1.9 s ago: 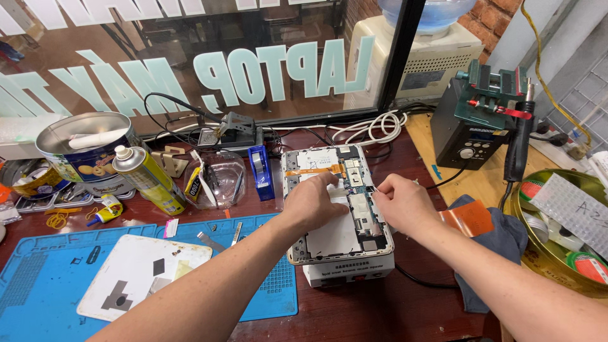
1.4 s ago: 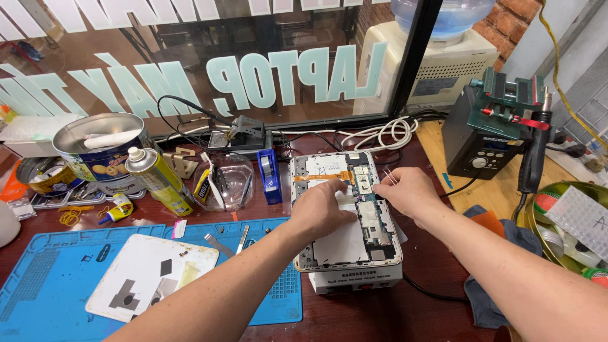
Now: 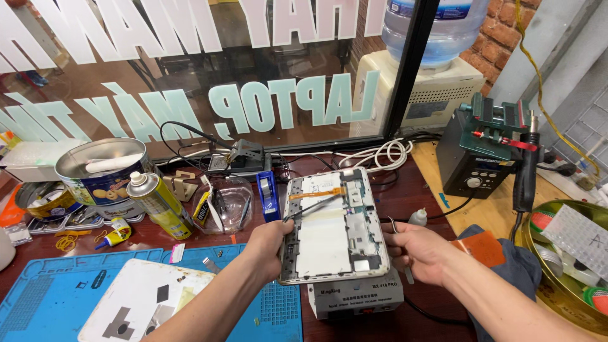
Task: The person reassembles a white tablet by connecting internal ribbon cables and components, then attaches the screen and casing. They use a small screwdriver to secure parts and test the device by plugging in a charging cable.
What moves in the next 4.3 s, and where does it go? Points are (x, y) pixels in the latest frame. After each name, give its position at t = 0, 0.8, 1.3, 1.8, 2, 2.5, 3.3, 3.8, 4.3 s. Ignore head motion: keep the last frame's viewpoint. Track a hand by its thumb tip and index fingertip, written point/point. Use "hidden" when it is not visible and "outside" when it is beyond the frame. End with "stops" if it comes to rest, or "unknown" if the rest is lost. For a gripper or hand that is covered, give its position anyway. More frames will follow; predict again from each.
white tablet: (333, 226) (274, 190) (326, 221) (347, 236) (350, 231) (354, 227) (343, 228) stops
curved metal tweezers: (402, 250) (407, 199) (409, 223) (425, 243) (427, 237) (412, 174) (211, 307) (218, 319) (218, 319)
flat metal pry blade: (242, 259) (242, 259) (242, 259) (242, 259) (242, 259) (242, 259) (242, 259) (249, 253) (282, 173)
left hand: (291, 221)/(304, 226) (288, 196)/(320, 207) (278, 202)/(306, 219) (295, 225)/(313, 234) (297, 220)/(312, 226) (276, 210)/(288, 223) (219, 298)/(213, 301) (242, 257)/(239, 251) (282, 167)/(278, 166)
right hand: (386, 238)/(376, 231) (385, 200)/(385, 202) (387, 208)/(382, 205) (403, 227)/(407, 227) (404, 224)/(405, 226) (411, 169)/(404, 169) (273, 198)/(272, 202) (362, 184)/(357, 191) (331, 184)/(334, 175)

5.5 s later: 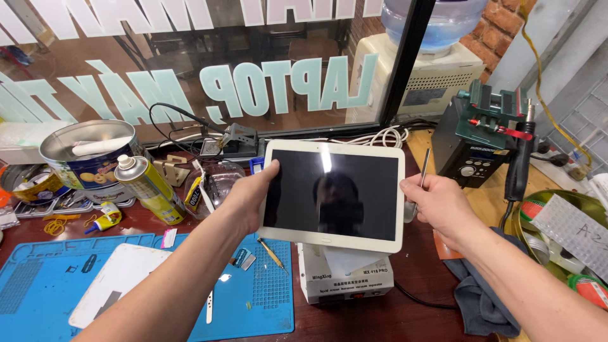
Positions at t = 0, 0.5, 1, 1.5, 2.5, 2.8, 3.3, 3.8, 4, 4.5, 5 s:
white tablet: (332, 195) (340, 179) (327, 184) (326, 240) (330, 237) (332, 237) stops
flat metal pry blade: (424, 169) (438, 162) (415, 107) (383, 184) (384, 177) (375, 158) (364, 163) (367, 161) (372, 146) (357, 150) (358, 151)
left hand: (275, 163)/(289, 176) (289, 120)/(290, 140) (292, 121)/(283, 140) (320, 169)/(298, 179) (325, 166)/(302, 176) (331, 166)/(307, 176) (329, 167)/(307, 180) (330, 167)/(312, 178) (330, 169)/(313, 180) (335, 168)/(313, 182) (339, 168)/(316, 182)
right hand: (406, 183)/(399, 190) (415, 173)/(412, 176) (391, 112)/(387, 107) (366, 186)/(364, 183) (366, 179)/(364, 181) (361, 160)/(358, 162) (349, 166)/(347, 167) (350, 161)/(346, 161) (355, 148)/(352, 148) (342, 150)/(341, 150) (343, 152)/(342, 152)

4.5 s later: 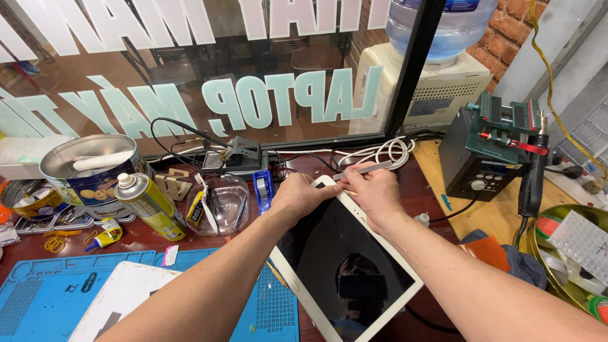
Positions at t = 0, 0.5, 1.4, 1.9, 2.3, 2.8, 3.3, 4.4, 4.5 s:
white tablet: (342, 258) (341, 258) (346, 256) (344, 239) (309, 238) (309, 248) stops
flat metal pry blade: (363, 170) (364, 172) (363, 180) (390, 181) (387, 211) (425, 200) (416, 205) (405, 208) (405, 205)
left hand: (340, 189)/(317, 203) (345, 189)/(320, 202) (347, 193)/(326, 200) (297, 166)/(287, 177) (300, 185)/(284, 205) (308, 194)/(290, 204) (316, 200)/(287, 206) stops
right hand: (348, 170)/(346, 170) (348, 172)/(347, 172) (356, 190)/(354, 200) (374, 192)/(372, 201) (366, 213)/(379, 226) (423, 186)/(402, 203) (405, 204)/(400, 204) (388, 205)/(388, 207) (388, 205)/(387, 207)

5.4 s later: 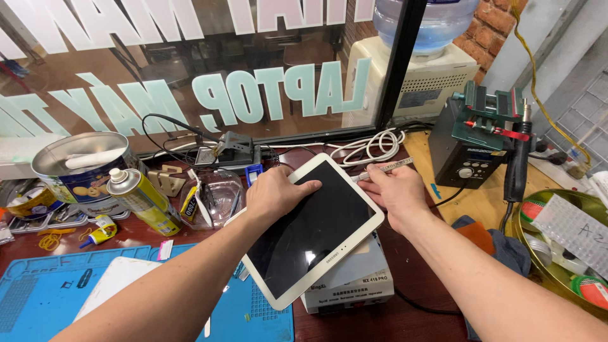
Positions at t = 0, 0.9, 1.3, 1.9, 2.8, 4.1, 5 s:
white tablet: (306, 230) (307, 234) (307, 234) (308, 236) (308, 237) (313, 233) (321, 227)
flat metal pry blade: (383, 170) (365, 174) (375, 167) (398, 180) (391, 186) (362, 158) (369, 166)
left hand: (319, 186)/(294, 186) (325, 187)/(296, 189) (327, 188)/(297, 187) (325, 189)/(296, 194) (326, 189)/(296, 193) (332, 189)/(302, 192) (343, 193)/(314, 184)
right hand: (371, 165)/(373, 171) (357, 174)/(360, 177) (362, 169)/(364, 172) (379, 178)/(378, 181) (372, 187)/(372, 189) (349, 159)/(352, 162) (351, 178)/(355, 187)

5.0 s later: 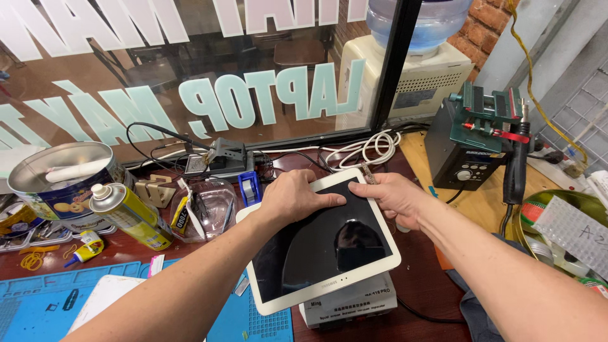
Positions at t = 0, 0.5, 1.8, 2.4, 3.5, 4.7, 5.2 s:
white tablet: (320, 239) (319, 241) (325, 205) (319, 226) (316, 218) (300, 227) (302, 226)
flat metal pry blade: (368, 174) (374, 181) (402, 190) (399, 210) (402, 208) (402, 196) (393, 201)
left hand: (342, 204)/(311, 194) (305, 188)/(284, 175) (262, 189)/(284, 200) (260, 192)/(269, 195) (240, 178)/(263, 182) (263, 209)/(271, 209) (264, 210)/(273, 211)
right hand: (350, 187)/(354, 196) (359, 188)/(356, 192) (396, 183)/(391, 201) (379, 220)/(380, 219) (381, 216)/(387, 224) (387, 198)/(382, 197) (380, 209)/(380, 207)

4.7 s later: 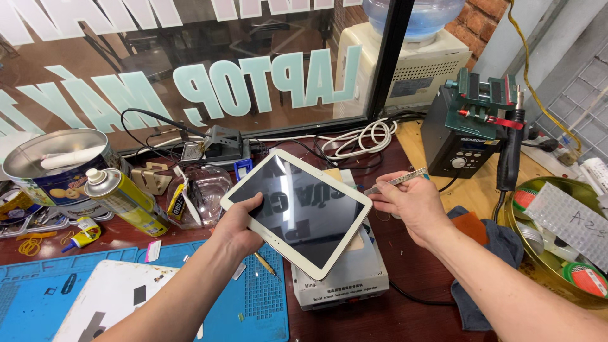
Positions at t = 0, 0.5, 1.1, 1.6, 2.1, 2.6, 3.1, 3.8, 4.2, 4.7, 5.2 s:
white tablet: (296, 212) (298, 211) (304, 209) (307, 230) (308, 232) (306, 229) (307, 226) (316, 227) stops
flat metal pry blade: (396, 181) (388, 186) (393, 167) (386, 175) (373, 182) (358, 185) (373, 176) (379, 169) (376, 173) (360, 178) (377, 159)
left hand: (260, 194)/(268, 194) (261, 195)/(270, 196) (260, 189)/(273, 188) (269, 198)/(283, 201) (269, 200)/(280, 204) (267, 198)/(281, 201) (268, 197)/(280, 196) (279, 192)/(291, 195) (282, 186)/(293, 194) stops
right hand: (382, 183)/(377, 183) (375, 194)/(375, 192) (374, 176)/(373, 175) (374, 176)/(371, 179) (358, 184)/(354, 187) (345, 188)/(347, 189) (354, 181)/(353, 183) (362, 166)/(360, 168) (359, 170)/(355, 173) (345, 178)/(345, 176) (364, 156)/(361, 158)

